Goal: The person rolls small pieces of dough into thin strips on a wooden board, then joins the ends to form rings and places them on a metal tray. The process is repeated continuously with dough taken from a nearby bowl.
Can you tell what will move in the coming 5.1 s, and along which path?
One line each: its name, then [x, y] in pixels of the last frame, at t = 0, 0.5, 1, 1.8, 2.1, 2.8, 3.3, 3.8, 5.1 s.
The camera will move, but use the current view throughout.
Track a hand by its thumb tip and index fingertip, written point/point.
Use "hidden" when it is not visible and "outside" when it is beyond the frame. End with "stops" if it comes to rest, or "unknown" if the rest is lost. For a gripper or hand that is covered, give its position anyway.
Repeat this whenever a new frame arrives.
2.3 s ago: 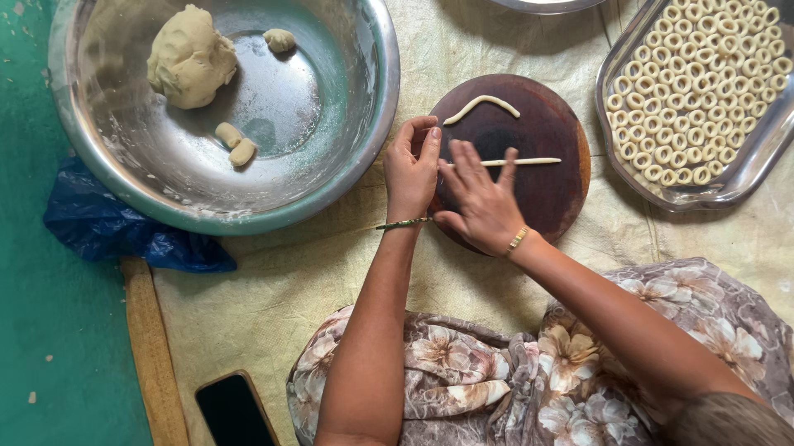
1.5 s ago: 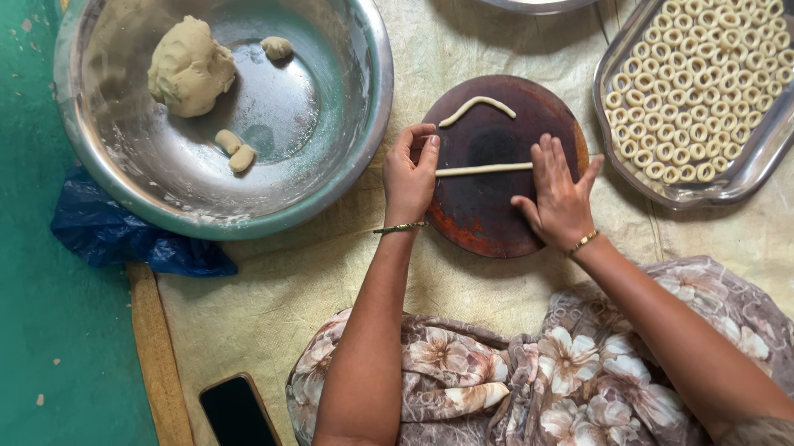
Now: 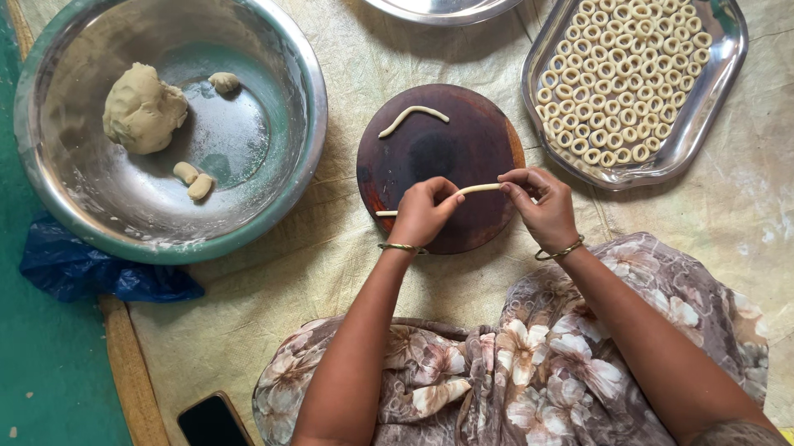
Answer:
thin dough strip: [462, 191] [469, 176] [476, 187] [479, 183] [478, 182] [464, 201] [456, 219] [446, 226] [451, 185]
left hand: [461, 198]/[454, 196] [461, 181]/[465, 182] [468, 187]/[473, 191] [471, 187]/[476, 187] [473, 191]/[476, 188] [460, 188]/[470, 196] [465, 205]/[467, 208] [444, 216]/[443, 218] [458, 200]/[458, 193]
right hand: [504, 187]/[501, 180] [492, 198]/[490, 188] [481, 197]/[492, 185] [482, 196]/[485, 187] [481, 196]/[481, 186] [489, 189]/[480, 176] [474, 210]/[472, 200] [459, 221]/[461, 213] [466, 191]/[466, 181]

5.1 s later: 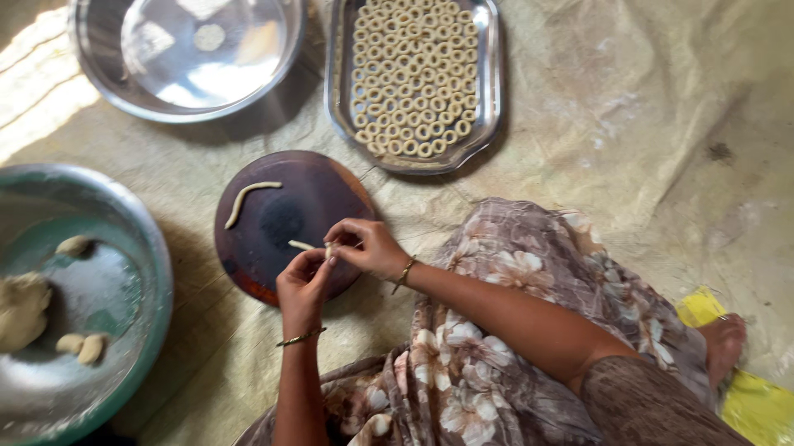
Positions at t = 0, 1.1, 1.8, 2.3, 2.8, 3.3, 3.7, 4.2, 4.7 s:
left hand: [332, 259]/[331, 252] [334, 256]/[338, 254] [318, 250]/[324, 249] [314, 245]/[323, 247] [313, 246]/[331, 249] [317, 245]/[333, 250] [333, 251]/[340, 252] [319, 252]/[323, 251] [308, 249]/[316, 251]
right hand: [333, 249]/[329, 240] [332, 253]/[318, 240] [333, 256]/[310, 247] [341, 243]/[330, 215] [339, 250]/[325, 234] [336, 255]/[330, 250] [333, 257]/[323, 246] [338, 248]/[325, 236] [339, 245]/[329, 237]

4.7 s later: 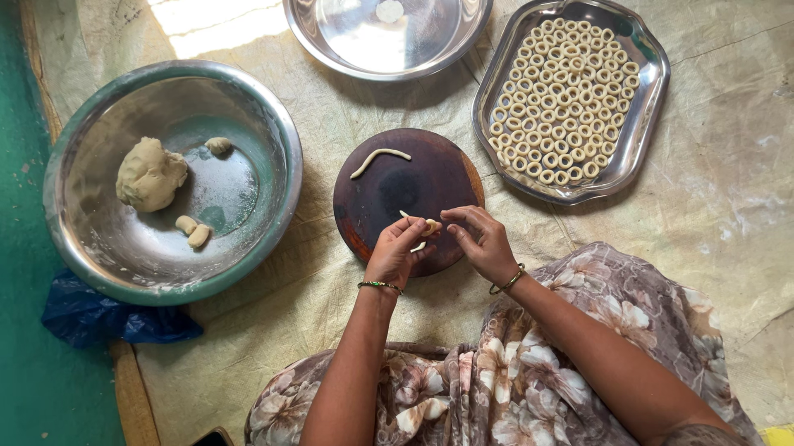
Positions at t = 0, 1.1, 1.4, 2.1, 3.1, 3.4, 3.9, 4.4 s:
small dough ring: hidden hidden hidden hidden [488, 179] [547, 164] [529, 165] [531, 166]
left hand: [421, 220]/[426, 225] [443, 227]/[444, 238] [433, 222]/[438, 230] [430, 215]/[441, 220] [433, 218]/[432, 216] [430, 215]/[426, 206] [437, 220]/[436, 216] [433, 216]/[432, 212]
right hand: [451, 228]/[444, 217] [450, 233]/[443, 217] [451, 232]/[445, 215] [461, 216]/[452, 205] [500, 175]/[498, 162] [545, 153]/[545, 148] [536, 164]/[536, 161] [539, 167]/[537, 162]

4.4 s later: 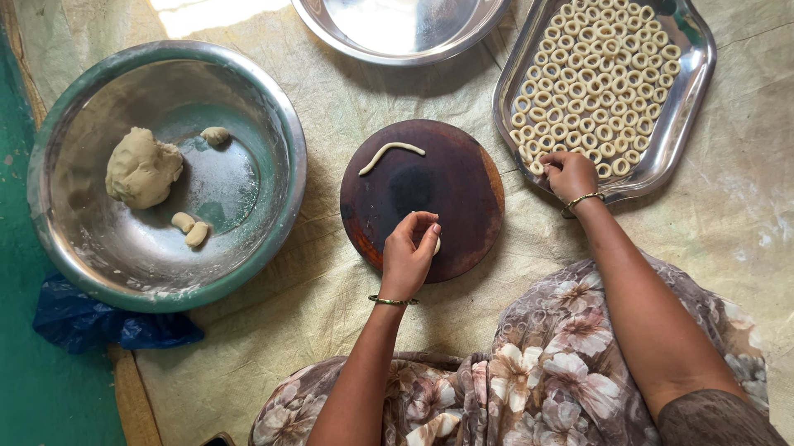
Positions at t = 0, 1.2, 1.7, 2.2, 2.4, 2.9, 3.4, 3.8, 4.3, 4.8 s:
thin dough strip: [435, 242] [434, 235] [436, 224] [423, 210] [428, 212] [426, 205] [421, 201] [413, 193] [428, 209] [433, 220]
left hand: [437, 226]/[436, 220] [440, 254]/[423, 238] [433, 246]/[426, 239] [422, 216]/[423, 213] [420, 211]/[428, 211] [410, 210]/[417, 211] [405, 207]/[410, 212] [403, 202]/[410, 204] [421, 213]/[427, 212] [426, 219]/[431, 223]
right hand: [546, 168]/[544, 163] [437, 212]/[425, 206] [446, 208]/[441, 202] [461, 182]/[453, 176] [457, 194]/[444, 182] [449, 198]/[443, 191] [452, 194]/[446, 188] [442, 216]/[432, 205] [427, 225]/[438, 214] [426, 234]/[452, 223]

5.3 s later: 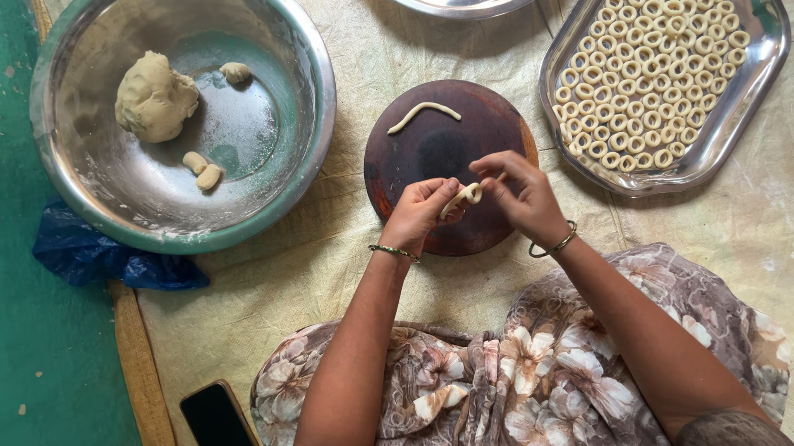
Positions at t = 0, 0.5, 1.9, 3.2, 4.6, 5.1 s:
thin dough strip: [462, 197] [470, 202] [476, 188] [477, 194] [448, 185] [447, 185]
left hand: [455, 181]/[468, 194] [466, 198]/[467, 203] [471, 189]/[473, 187] [475, 199]/[475, 199] [449, 172]/[458, 170] [445, 171]/[455, 170]
right hand: [482, 182]/[476, 171] [471, 208]/[471, 197] [488, 184]/[481, 173] [485, 198]/[482, 157] [476, 190]/[483, 164] [476, 190]/[483, 164]

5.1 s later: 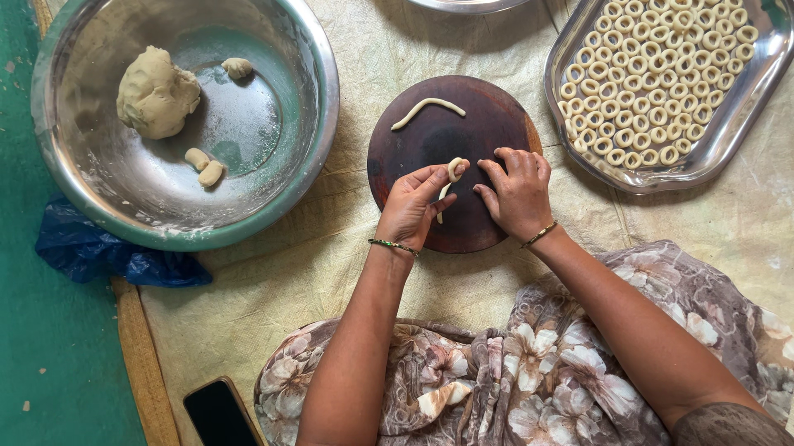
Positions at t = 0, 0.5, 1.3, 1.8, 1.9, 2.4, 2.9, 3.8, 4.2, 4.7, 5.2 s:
thin dough strip: [447, 185] [447, 186] [464, 183] [467, 175] [468, 176] hidden hidden hidden hidden [441, 195] [459, 192]
small dough ring: hidden hidden hidden hidden hidden [470, 189] [472, 188] [611, 159] [602, 170] [603, 159] hidden
left hand: [444, 171]/[455, 170] [445, 170]/[455, 166] [464, 182]/[469, 183] [462, 175]/[482, 170] [470, 177]/[486, 183] [466, 188]/[463, 186] [467, 186]/[469, 187] [468, 194]/[464, 189] [464, 185]/[461, 188] [449, 201]/[427, 201] [458, 180]/[465, 183]
right hand: [476, 189]/[482, 163] [476, 190]/[483, 164] [484, 182]/[475, 168] [478, 184]/[479, 164] [477, 184]/[478, 167] [480, 187]/[478, 169] [481, 186]/[478, 165] [608, 157]/[613, 149] [599, 162]/[597, 157] [607, 154]/[600, 151] [514, 165]/[508, 160]

